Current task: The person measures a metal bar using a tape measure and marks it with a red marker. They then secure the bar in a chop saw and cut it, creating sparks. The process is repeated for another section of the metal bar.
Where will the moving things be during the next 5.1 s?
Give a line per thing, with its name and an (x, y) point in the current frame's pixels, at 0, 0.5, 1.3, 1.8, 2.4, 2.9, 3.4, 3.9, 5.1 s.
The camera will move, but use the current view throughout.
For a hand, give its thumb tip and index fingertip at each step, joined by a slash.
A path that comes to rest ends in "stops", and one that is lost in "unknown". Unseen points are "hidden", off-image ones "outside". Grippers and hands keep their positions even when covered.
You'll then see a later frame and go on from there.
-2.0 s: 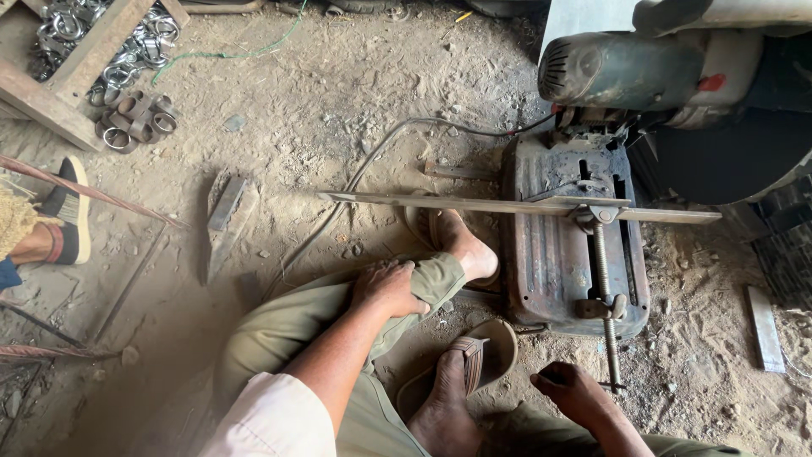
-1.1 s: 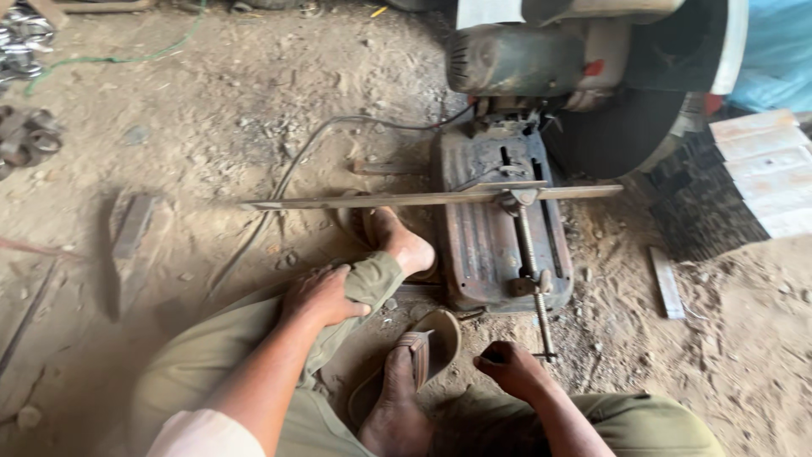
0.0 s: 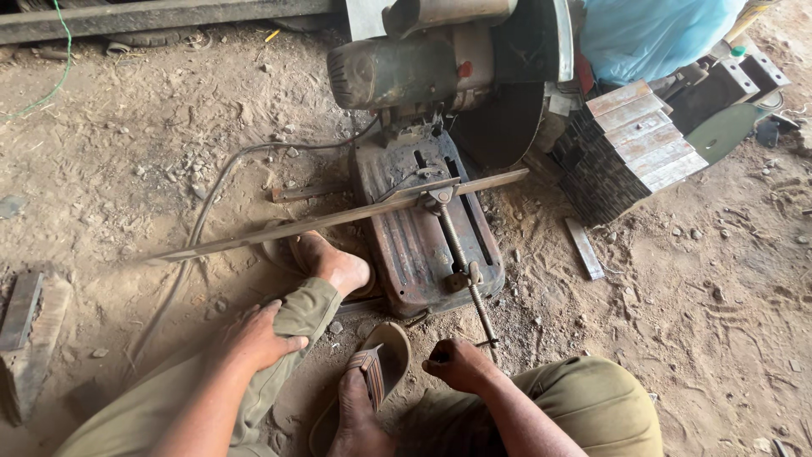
chop saw head with handle and blade guard: (464, 67) (464, 67) (464, 67) (464, 67) (498, 66) (506, 70) (506, 68) (515, 58) (505, 63)
left hand: (307, 342)/(273, 297) (306, 343)/(272, 298) (305, 342)/(273, 299) (476, 54)/outside (497, 49)/(477, 45) (509, 51)/(487, 41) (509, 44)/(494, 24) (529, 12)/(494, 4) outside/(444, 8)
right hand: (422, 365)/(437, 366) (422, 365)/(436, 366) (421, 362)/(435, 363) (425, 346)/(436, 351) (435, 340)/(437, 339) (427, 342)/(433, 344) (421, 343)/(431, 348) (422, 346)/(430, 352) (427, 348)/(436, 355)

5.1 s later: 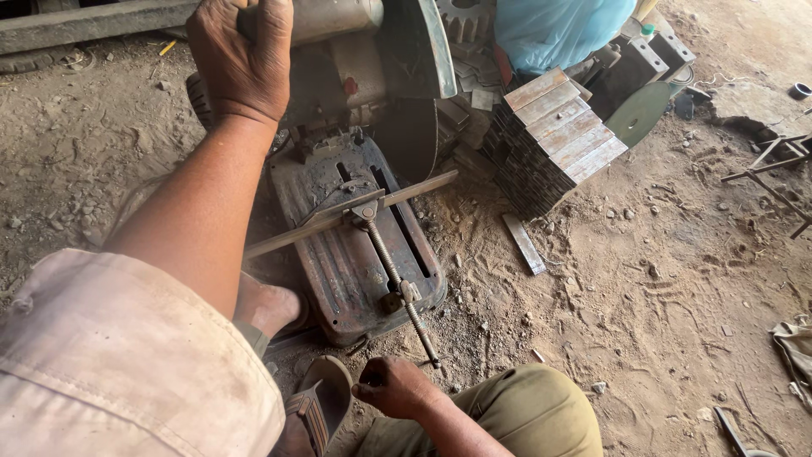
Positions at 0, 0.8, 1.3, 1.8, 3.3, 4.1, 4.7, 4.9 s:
chop saw head with handle and blade guard: (350, 81) (347, 82) (345, 86) (335, 89) stops
left hand: outside/(270, 21) outside/(267, 27) outside/(258, 32) outside/(245, 48) (264, 3)/(252, 47) (268, 4)/(255, 46) stops

